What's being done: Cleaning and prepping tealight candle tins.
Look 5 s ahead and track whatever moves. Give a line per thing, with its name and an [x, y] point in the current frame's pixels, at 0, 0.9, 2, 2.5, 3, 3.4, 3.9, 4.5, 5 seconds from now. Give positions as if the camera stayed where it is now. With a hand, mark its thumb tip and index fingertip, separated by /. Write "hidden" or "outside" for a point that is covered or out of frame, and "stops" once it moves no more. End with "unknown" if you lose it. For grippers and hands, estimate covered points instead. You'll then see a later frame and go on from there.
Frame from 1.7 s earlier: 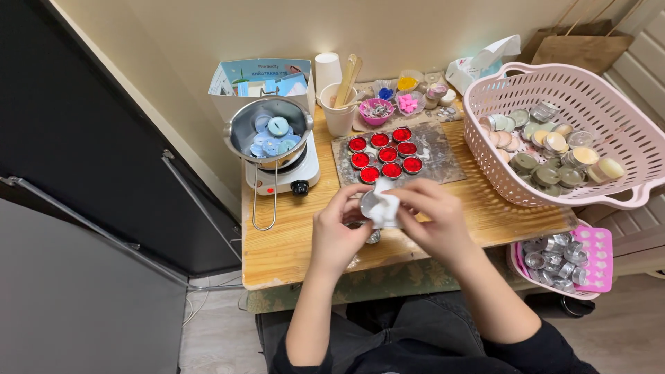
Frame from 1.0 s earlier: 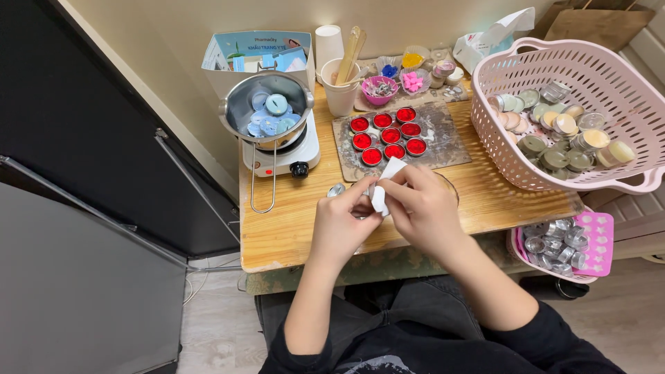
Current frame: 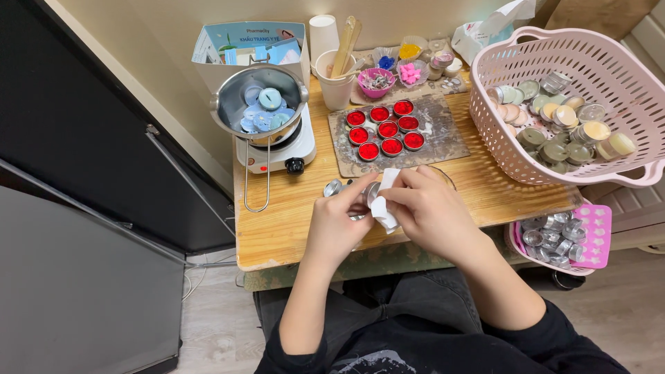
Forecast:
white tissue: [384, 202] [429, 191] [375, 220] [376, 220] [370, 222] [368, 222] [362, 214] [360, 216] [345, 214]
empty silver tealight tin: [372, 194] [298, 204] [297, 210] stops
empty silver tealight tin: hidden [326, 214] [359, 208] [365, 217] [367, 215] hidden hidden hidden hidden
left hand: [378, 212]/[376, 170] [312, 212]/[291, 191] [365, 230]/[353, 196] [389, 223]/[373, 203] [382, 221]/[373, 208] [376, 218]/[372, 204] [374, 210]/[368, 197] [373, 212]/[367, 198] [358, 209]/[352, 193]
right hand: [391, 208]/[384, 200] [435, 192]/[430, 184] [380, 212]/[378, 199] [371, 217]/[378, 209] [382, 229]/[372, 217] [378, 219]/[367, 210] [370, 215]/[360, 205] [368, 218]/[357, 208] [351, 214]/[342, 207]

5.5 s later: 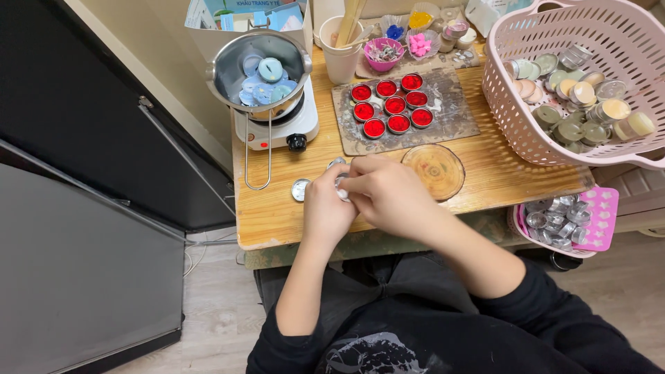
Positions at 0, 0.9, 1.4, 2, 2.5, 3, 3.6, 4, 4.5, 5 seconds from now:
white tissue: [342, 190] [384, 188] [414, 181] [414, 188] [417, 190] [415, 191] [388, 187] [390, 173] [367, 184] [375, 179]
empty silver tealight tin: hidden [352, 198] [293, 205] [283, 205] stops
empty silver tealight tin: [337, 165] [337, 165] [337, 165] [337, 165] [337, 165] [338, 169] [356, 180] [361, 180] [368, 184] [367, 184]
left hand: [358, 190]/[355, 176] [387, 201]/[367, 158] [326, 203]/[291, 182] [309, 199]/[277, 176] [346, 173]/[326, 159] [338, 174]/[338, 164] [365, 194]/[359, 158] [374, 192]/[353, 149] [370, 192]/[361, 147] [383, 192]/[377, 146]
right hand: [354, 194]/[347, 188] [386, 189]/[378, 179] [413, 177]/[407, 171] [412, 181]/[407, 176] [414, 182]/[410, 177] [413, 184]/[408, 178] [390, 178]/[380, 170] [392, 171]/[392, 163] [371, 188]/[369, 180] [376, 178]/[373, 168]

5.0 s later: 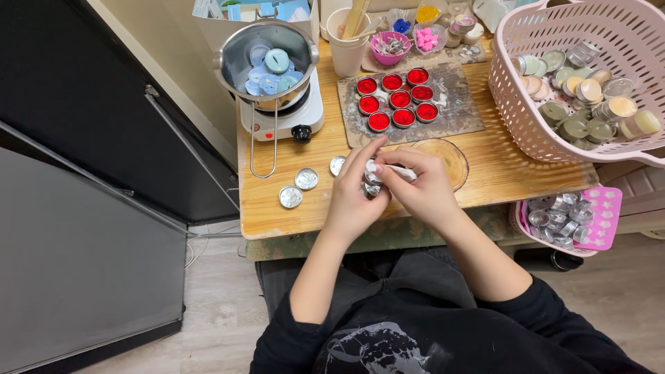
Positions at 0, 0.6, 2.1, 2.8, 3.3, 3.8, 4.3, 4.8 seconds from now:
white tissue: [380, 171] [371, 183] [373, 187] [419, 149] [420, 167] [418, 170] [419, 172] [395, 187]
empty silver tealight tin: [373, 175] hidden [364, 177] [361, 174] [320, 192] [305, 196] stops
empty silver tealight tin: [353, 192] [353, 192] [353, 192] [353, 192] [353, 192] [353, 192] [353, 192] [371, 182]
left hand: [388, 184]/[384, 137] [378, 183]/[375, 166] [376, 184]/[368, 167] [379, 185]/[364, 158] [337, 200]/[313, 172] [321, 201]/[290, 174] [367, 202]/[342, 184] [382, 201]/[370, 166]
right hand: [381, 170]/[378, 160] [374, 189]/[371, 178] [370, 191]/[368, 185] [417, 146]/[410, 138] [419, 160]/[413, 153] [419, 163]/[414, 156] [419, 165]/[414, 158] [393, 180]/[384, 174]

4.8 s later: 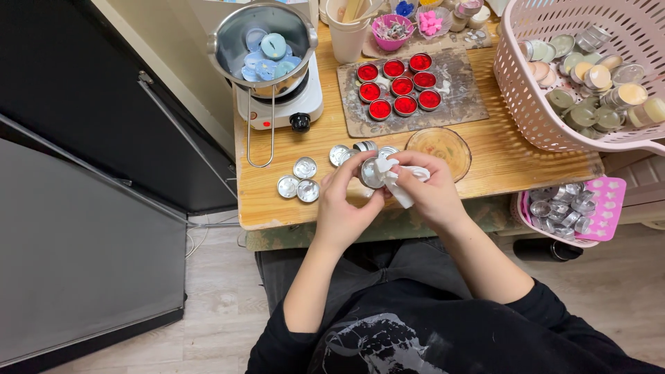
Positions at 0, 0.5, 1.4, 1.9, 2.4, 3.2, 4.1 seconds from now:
white tissue: [397, 178] [388, 178] [382, 178] [374, 174] [375, 173] [387, 177] [377, 175]
left hand: [384, 192]/[372, 156] [385, 189]/[372, 159] [382, 178]/[371, 161] [375, 177]/[374, 162] [374, 173]/[370, 156] [384, 181]/[371, 160] [384, 175]/[372, 162]
right hand: [395, 171]/[386, 164] [387, 179]/[386, 169] [372, 177]/[370, 167] [381, 186]/[376, 180] [372, 174]/[365, 167] [387, 179]/[383, 172] [372, 172]/[370, 161]

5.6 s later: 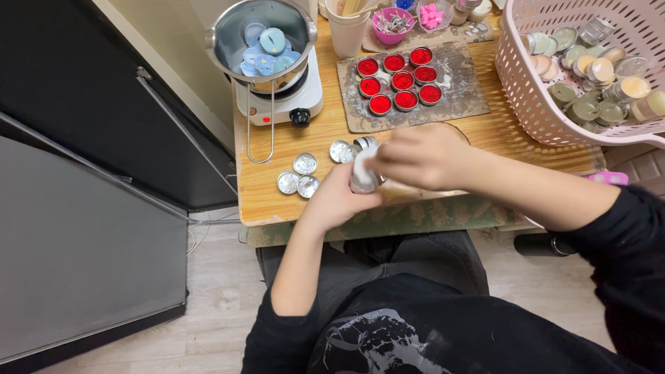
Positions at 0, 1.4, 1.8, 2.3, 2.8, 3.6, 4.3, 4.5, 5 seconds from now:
white tissue: [365, 167] [426, 163] [425, 162] [401, 180] [401, 180] [393, 192] [392, 193] [391, 185] [391, 184]
empty silver tealight tin: [364, 181] [315, 180] stops
empty silver tealight tin: hidden [376, 171] [376, 171] [378, 173] [380, 181] [379, 185] [380, 186] [383, 185] [380, 177]
left hand: [379, 196]/[377, 179] [331, 186]/[306, 167] [371, 191]/[368, 174] [378, 195]/[380, 181] [388, 191]/[382, 158] [402, 198]/[391, 171] [401, 193]/[391, 170] [406, 189]/[393, 166] [390, 184]/[384, 162]
right hand: [389, 175]/[376, 163] [425, 158]/[423, 156] [424, 157]/[422, 155] [409, 176]/[404, 168] [407, 176]/[404, 168] [395, 191]/[394, 180] [389, 186]/[398, 179] [389, 177]/[398, 172] [384, 184]/[395, 175]

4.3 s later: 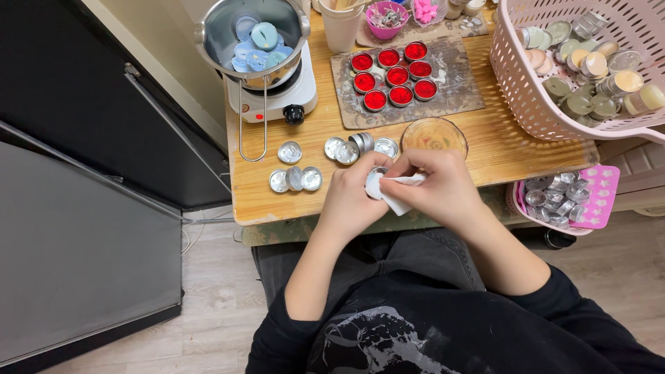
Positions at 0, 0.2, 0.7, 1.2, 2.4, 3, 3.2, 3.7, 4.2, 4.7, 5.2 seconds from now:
white tissue: [390, 190] [388, 182] [389, 181] [378, 178] [373, 177] [378, 174] [371, 173] [377, 170] hidden hidden hidden
empty silver tealight tin: [377, 183] [380, 182] [377, 174] [370, 178] [374, 178] [370, 175] [369, 174] [367, 172] hidden hidden hidden
left hand: [398, 190]/[388, 167] [403, 186]/[390, 163] [387, 181]/[380, 159] [387, 178]/[378, 163] [380, 180]/[375, 166] [371, 174]/[372, 162] [375, 171]/[372, 160] [373, 169]/[368, 159] [365, 172]/[367, 156] [372, 164]/[364, 154] [369, 160]/[361, 148]
right hand: [386, 183]/[395, 176] [386, 174]/[395, 168] [381, 181]/[392, 172] [377, 179]/[376, 165] [387, 192]/[383, 185] [371, 174]/[367, 167] [374, 177]/[373, 169] [368, 171]/[365, 160] [369, 174]/[368, 171] [364, 164]/[358, 156] [357, 156]/[360, 152]

